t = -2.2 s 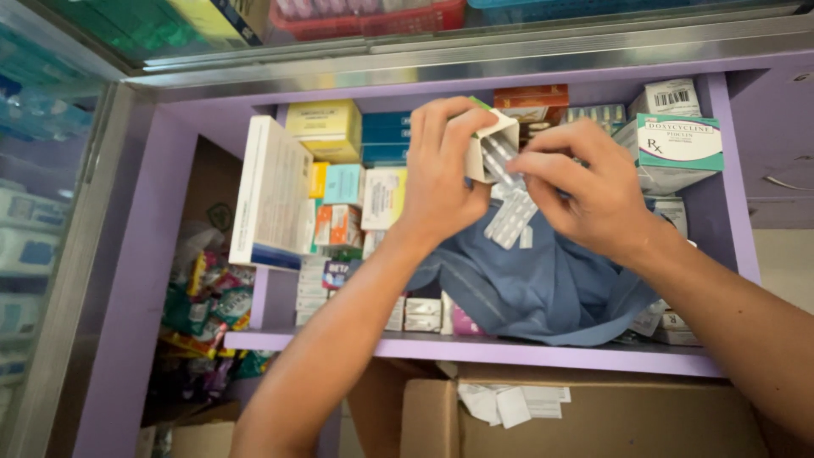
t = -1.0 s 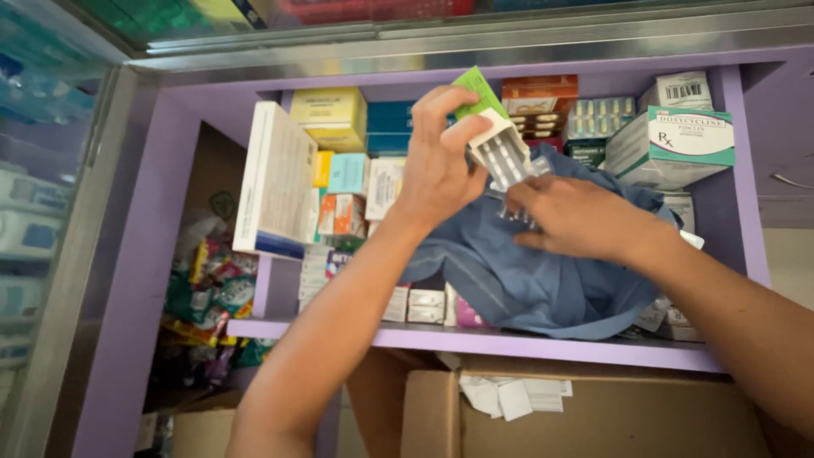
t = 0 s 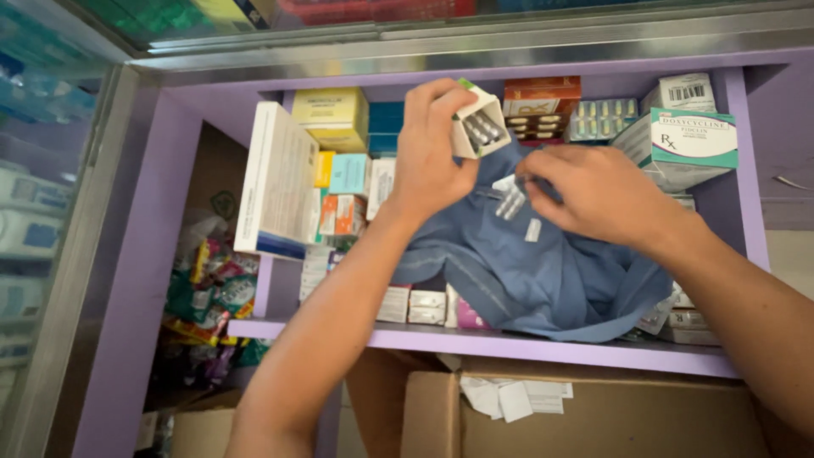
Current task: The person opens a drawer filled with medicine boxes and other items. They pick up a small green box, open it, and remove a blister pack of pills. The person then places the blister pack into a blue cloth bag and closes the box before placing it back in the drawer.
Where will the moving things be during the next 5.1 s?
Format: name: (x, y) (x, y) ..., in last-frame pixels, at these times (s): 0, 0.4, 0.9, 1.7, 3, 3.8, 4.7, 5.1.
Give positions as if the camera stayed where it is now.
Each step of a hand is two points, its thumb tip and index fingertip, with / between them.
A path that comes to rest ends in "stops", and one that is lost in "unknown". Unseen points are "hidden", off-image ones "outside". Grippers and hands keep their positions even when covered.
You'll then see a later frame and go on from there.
small green medicine box: (478, 122) (499, 133) (509, 147) (521, 163) (505, 142) (509, 114) (507, 126) (505, 118)
silver blister strip: (511, 183) (508, 149) (558, 130) (551, 130) (543, 138) (556, 122) (534, 143) (522, 144)
left hand: (469, 146)/(468, 97) (484, 158)/(493, 111) (495, 176)/(512, 120) (508, 188)/(525, 129) (491, 167)/(498, 111) (516, 157)/(517, 128) (491, 158)/(513, 104) (488, 152)/(498, 98)
right hand: (528, 197)/(526, 179) (534, 184)/(505, 150) (574, 123)/(586, 88) (557, 132)/(580, 82) (551, 147)/(552, 120) (561, 137)/(568, 109) (539, 155)/(553, 119) (534, 166)/(548, 125)

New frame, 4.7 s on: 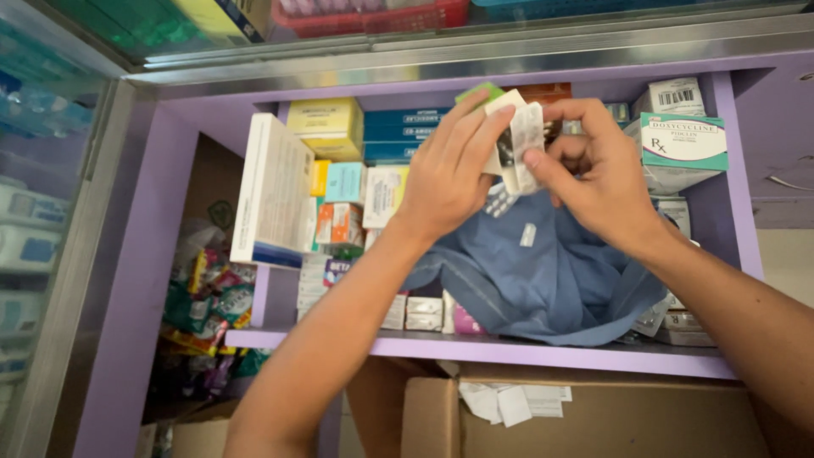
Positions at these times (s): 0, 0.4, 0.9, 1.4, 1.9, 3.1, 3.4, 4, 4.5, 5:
silver blister strip: (528, 146) (516, 147) (514, 151) (515, 155) (515, 156) (515, 156) (525, 125) (514, 150) (509, 144) hidden
left hand: (485, 161)/(506, 108) (483, 155)/(491, 102) (486, 160)/(494, 101) (490, 161)/(498, 105) (491, 165)/(499, 106) (490, 165)/(501, 106) (488, 163)/(495, 102) (493, 174)/(506, 111) (491, 166)/(498, 105) (472, 155)/(471, 102)
right hand: (533, 158)/(546, 123) (528, 168)/(541, 128) (524, 164)/(540, 137) (521, 167)/(539, 132) (521, 170)/(539, 133) (521, 170)/(539, 133) (543, 156)/(555, 105) (530, 164)/(533, 152) (523, 164)/(513, 142) (501, 211)/(508, 177)

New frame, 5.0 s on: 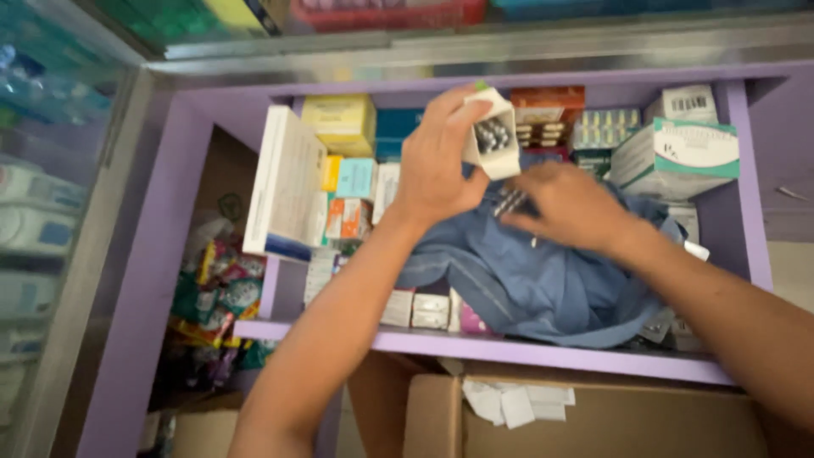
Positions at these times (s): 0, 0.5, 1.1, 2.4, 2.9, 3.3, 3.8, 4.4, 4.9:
small green medicine box: (492, 131) (484, 131) (506, 146) (508, 148) (508, 147) (508, 145) (509, 144) (520, 148) (487, 122)
silver blister strip: (511, 201) (518, 183) (527, 156) (531, 155) (526, 158) (527, 157) (527, 155) (531, 144) hidden
left hand: (479, 156)/(479, 103) (474, 160)/(476, 102) (488, 184)/(506, 121) (496, 179)/(516, 116) (492, 179)/(513, 114) (492, 179)/(513, 116) (493, 178)/(512, 116) (499, 178)/(518, 119) (476, 149)/(476, 95)
right hand: (506, 211)/(513, 178) (502, 215)/(508, 205) (544, 145)/(540, 124) (536, 154)/(536, 115) (533, 161)/(556, 97) (535, 161)/(551, 104) (538, 161)/(543, 107) (557, 147)/(578, 124) (557, 133)/(555, 123)

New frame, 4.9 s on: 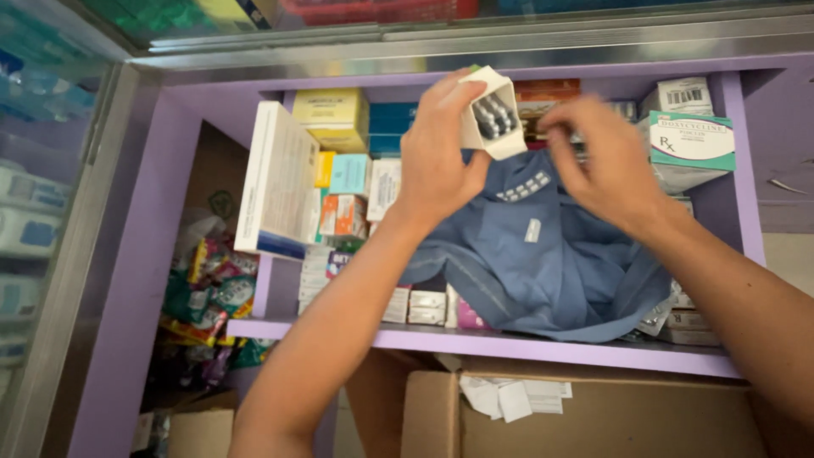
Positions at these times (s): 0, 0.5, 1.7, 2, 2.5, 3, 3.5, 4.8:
small green medicine box: (491, 112) (493, 120) (496, 123) (496, 122) (499, 124) (500, 125) (509, 131) (508, 134)
silver blister strip: (524, 187) (519, 195) (537, 142) (539, 131) (543, 139) (547, 135) (549, 125) (526, 134)
left hand: (479, 140)/(481, 84) (477, 146)/(483, 93) (488, 159)/(490, 96) (487, 158)/(490, 96) (491, 162)/(492, 98) (492, 162)/(494, 98) (489, 160)/(504, 102) (489, 166)/(500, 103)
right hand: (562, 125)/(561, 114) (534, 218)/(519, 198) (530, 166)/(534, 98) (530, 175)/(541, 90) (530, 181)/(554, 97) (532, 179)/(560, 96) (572, 152)/(598, 117) (555, 134)/(553, 121)

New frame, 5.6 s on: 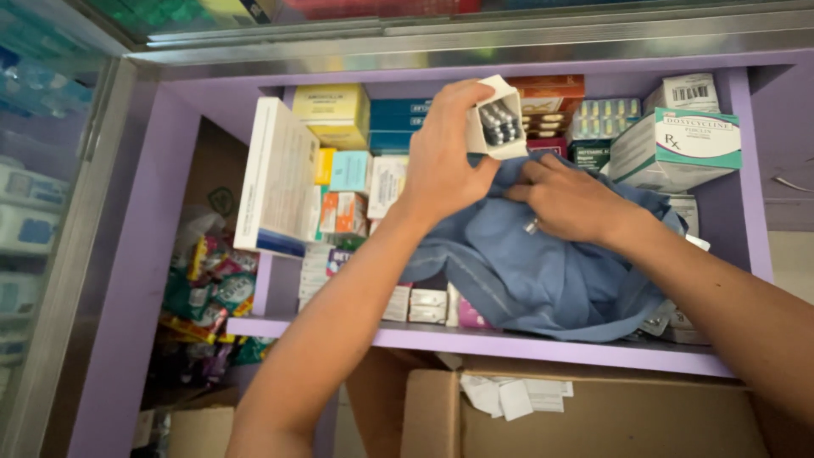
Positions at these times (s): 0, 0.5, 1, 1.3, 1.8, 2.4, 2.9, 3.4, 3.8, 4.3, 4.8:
small green medicine box: (496, 118) (496, 120) (489, 116) (493, 123) (516, 131) (522, 135) (502, 124) (511, 124) (503, 126) (500, 126) (509, 138)
small cut blister piece: hidden hidden (514, 205) (544, 143) (546, 128) hidden hidden hidden hidden hidden hidden
small cut blister piece: (532, 226) (532, 226) (532, 226) (532, 226) (532, 226) (532, 226) (532, 226) (516, 225) (516, 225) (513, 185) (553, 139)
left hand: (495, 150)/(485, 91) (495, 149)/(487, 93) (489, 143)/(474, 89) (490, 151)/(481, 93) (498, 164)/(510, 101) (502, 168)/(519, 105) (491, 155)/(489, 96) (498, 160)/(505, 99) (497, 159)/(496, 99) (495, 164)/(492, 104) (511, 169)/(506, 108)
right hand: (534, 215)/(505, 194) (506, 211)/(513, 199) (529, 199)/(520, 190) (566, 145)/(561, 134) (558, 128)/(563, 123) (543, 134)/(560, 137) (518, 212)/(554, 206) (512, 240)/(513, 220) (516, 230)/(519, 215) (520, 199)/(512, 183) (550, 144)/(562, 125)

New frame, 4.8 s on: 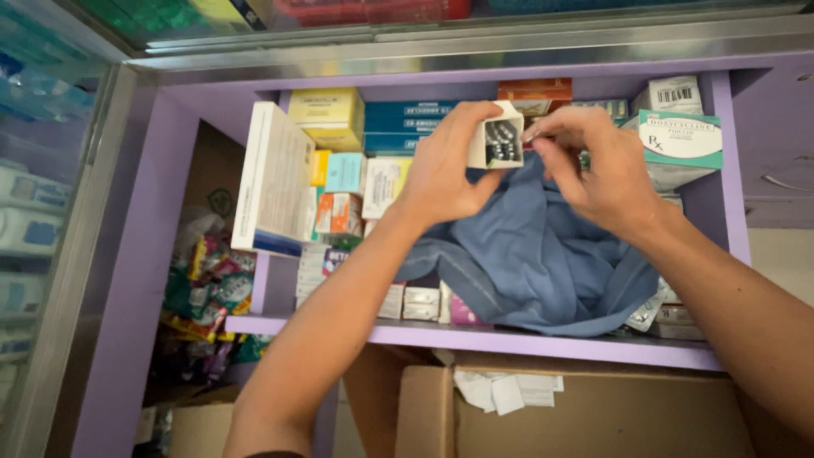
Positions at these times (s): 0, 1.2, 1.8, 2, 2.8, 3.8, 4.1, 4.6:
small green medicine box: (499, 136) (509, 138) (514, 118) (512, 129) (518, 145) (507, 144) (513, 156) (509, 163)
left hand: (501, 167)/(495, 107) (515, 160)/(509, 112) (503, 136)/(492, 98) (501, 128)/(494, 93) (485, 124)/(501, 86) (514, 150)/(490, 87) (505, 144)/(503, 114) (504, 160)/(510, 117)
right hand: (539, 143)/(550, 124) (523, 154)/(523, 107) (522, 142)/(540, 90) (505, 165)/(532, 102) (503, 184)/(514, 94) (510, 183)/(529, 108) (528, 158)/(531, 102) (536, 149)/(537, 132)

